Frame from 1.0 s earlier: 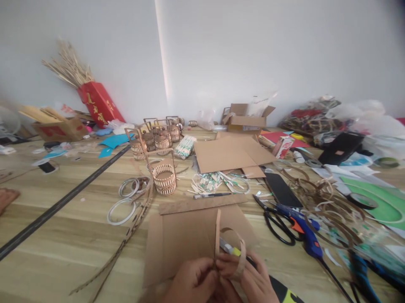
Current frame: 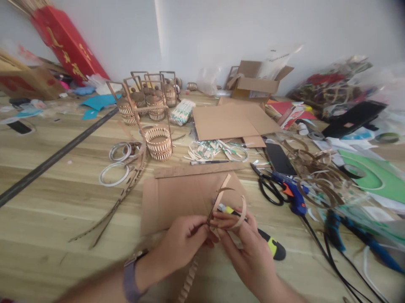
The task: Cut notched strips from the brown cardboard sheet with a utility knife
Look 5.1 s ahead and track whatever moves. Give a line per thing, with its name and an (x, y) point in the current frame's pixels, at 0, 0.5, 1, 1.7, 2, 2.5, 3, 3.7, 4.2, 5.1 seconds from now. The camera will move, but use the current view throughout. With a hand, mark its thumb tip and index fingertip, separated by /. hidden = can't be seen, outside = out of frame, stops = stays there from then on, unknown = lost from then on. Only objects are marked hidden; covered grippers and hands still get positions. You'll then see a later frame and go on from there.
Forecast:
narrow corrugated cardboard strip with peeling paper layer: (208, 226) (207, 229) (206, 232) (204, 242) (195, 247) (190, 242) (191, 248) stops
black and yellow-green utility knife: (256, 231) (256, 231) (256, 231) (256, 231) (256, 231) (237, 216) (230, 234) stops
left hand: (215, 225)/(217, 241) (214, 222)/(217, 235) (213, 225)/(219, 237) (214, 227)/(219, 236) (210, 218)/(209, 234) (206, 210)/(206, 222) (207, 217)/(205, 235) (206, 218)/(201, 234) stops
right hand: (221, 226)/(216, 228) (215, 227)/(213, 225) (217, 226)/(214, 228) (223, 224)/(219, 227) (217, 221)/(219, 213) (226, 212)/(224, 205) (218, 228)/(210, 217) (220, 232)/(210, 222) (220, 231)/(211, 223) (221, 234)/(209, 221)

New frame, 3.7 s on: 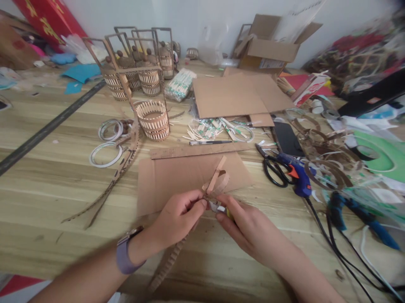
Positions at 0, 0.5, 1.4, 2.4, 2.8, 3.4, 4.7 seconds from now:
narrow corrugated cardboard strip with peeling paper layer: (189, 229) (189, 229) (188, 231) (189, 232) (190, 232) (190, 234) (214, 207)
black and yellow-green utility knife: (232, 216) (232, 217) (232, 218) (233, 218) (233, 216) (241, 204) (258, 212)
left hand: (207, 200)/(200, 216) (208, 201)/(199, 216) (206, 201)/(198, 217) (208, 207)/(199, 221) (212, 204)/(216, 210) (210, 202)/(208, 212) (217, 215)/(216, 222)
right hand: (221, 213)/(210, 204) (221, 213)/(211, 205) (221, 215)/(209, 202) (219, 215)/(210, 210) (221, 210)/(212, 210) (222, 201)/(220, 186) (224, 205)/(221, 211)

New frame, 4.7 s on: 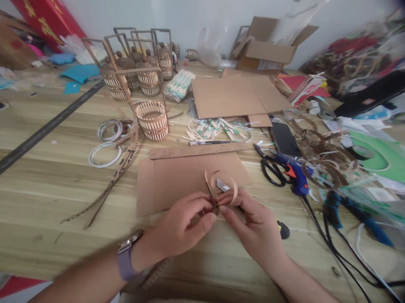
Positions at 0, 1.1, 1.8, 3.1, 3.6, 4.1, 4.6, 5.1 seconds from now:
left hand: (216, 214)/(215, 221) (211, 211)/(206, 226) (210, 207)/(212, 222) (211, 211)/(207, 224) (209, 210)/(204, 222) (208, 212)/(200, 224) (211, 209)/(205, 222) (212, 214)/(202, 225)
right hand: (223, 204)/(220, 210) (221, 207)/(218, 212) (221, 210)/(216, 212) (225, 205)/(220, 208) (217, 209)/(215, 211) (222, 207)/(218, 209) (219, 210)/(214, 211) (226, 204)/(216, 202)

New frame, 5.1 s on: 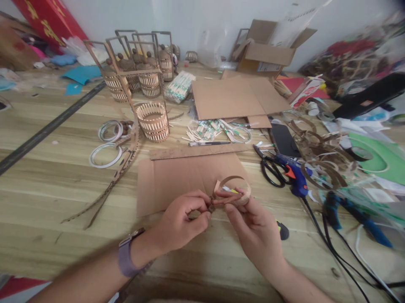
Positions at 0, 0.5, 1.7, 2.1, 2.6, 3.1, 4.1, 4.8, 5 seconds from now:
narrow corrugated cardboard strip with peeling paper layer: (211, 206) (211, 206) (212, 206) (213, 206) (214, 208) (211, 206) (205, 195) stops
black and yellow-green utility knife: (255, 210) (255, 210) (255, 210) (255, 210) (255, 210) (255, 210) (233, 212) stops
left hand: (211, 214)/(201, 225) (218, 207)/(208, 222) (215, 206)/(206, 219) (217, 214)/(211, 224) (214, 214)/(206, 228) (208, 204)/(203, 217) (201, 195)/(197, 209) (204, 199)/(198, 213) (204, 197)/(196, 212)
right hand: (225, 204)/(216, 202) (217, 211)/(215, 210) (219, 209)/(216, 211) (220, 209)/(217, 214) (223, 204)/(221, 213) (218, 201)/(219, 201) (219, 209)/(211, 189) (220, 210)/(210, 197) (220, 211)/(210, 198)

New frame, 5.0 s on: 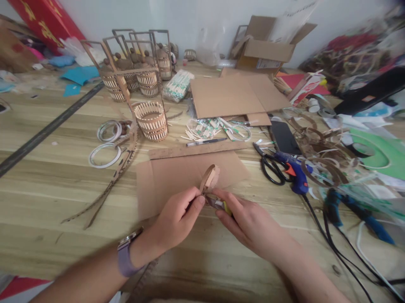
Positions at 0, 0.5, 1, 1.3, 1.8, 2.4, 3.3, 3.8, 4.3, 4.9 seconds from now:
narrow corrugated cardboard strip with peeling paper layer: (204, 194) (205, 195) (205, 195) (205, 194) (201, 192) (210, 206) (205, 213) (206, 211) (201, 214) (205, 209)
black and yellow-green utility knife: (232, 211) (232, 211) (231, 213) (233, 213) (241, 196) (253, 208) stops
left hand: (203, 196)/(195, 211) (204, 197)/(197, 212) (204, 195)/(196, 212) (206, 197)/(200, 213) (203, 192)/(201, 202) (209, 207)/(208, 217) (207, 216)/(205, 225) (209, 210)/(203, 224) (207, 214)/(199, 225) (208, 207)/(208, 213)
right hand: (220, 209)/(209, 197) (219, 208)/(208, 200) (218, 210)/(208, 203) (218, 208)/(206, 201) (227, 189)/(226, 181) (213, 208)/(212, 205) (217, 206)/(216, 212) (219, 207)/(215, 210) (223, 200)/(218, 209) (216, 212)/(212, 218)

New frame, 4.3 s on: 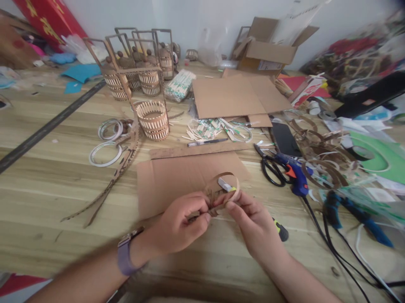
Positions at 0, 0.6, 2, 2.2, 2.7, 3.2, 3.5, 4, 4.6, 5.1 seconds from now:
narrow corrugated cardboard strip with peeling paper layer: (202, 215) (206, 209) (209, 211) (200, 219) (190, 235) (188, 238) (185, 238) (180, 239) (208, 160) (203, 166)
left hand: (208, 215)/(200, 225) (208, 207)/(209, 214) (213, 215)/(207, 219) (210, 207)/(209, 215) (211, 208)/(206, 213) (209, 213)/(204, 215) (210, 212)/(205, 220) (213, 203)/(212, 228) (221, 205)/(216, 204) (214, 201)/(207, 203)
right hand: (224, 201)/(219, 209) (217, 213)/(213, 218) (225, 208)/(220, 212) (221, 209)/(216, 213) (218, 212)/(213, 215) (218, 212)/(214, 215) (216, 211)/(209, 210) (218, 207)/(222, 212) (216, 198)/(220, 207) (212, 208)/(208, 203)

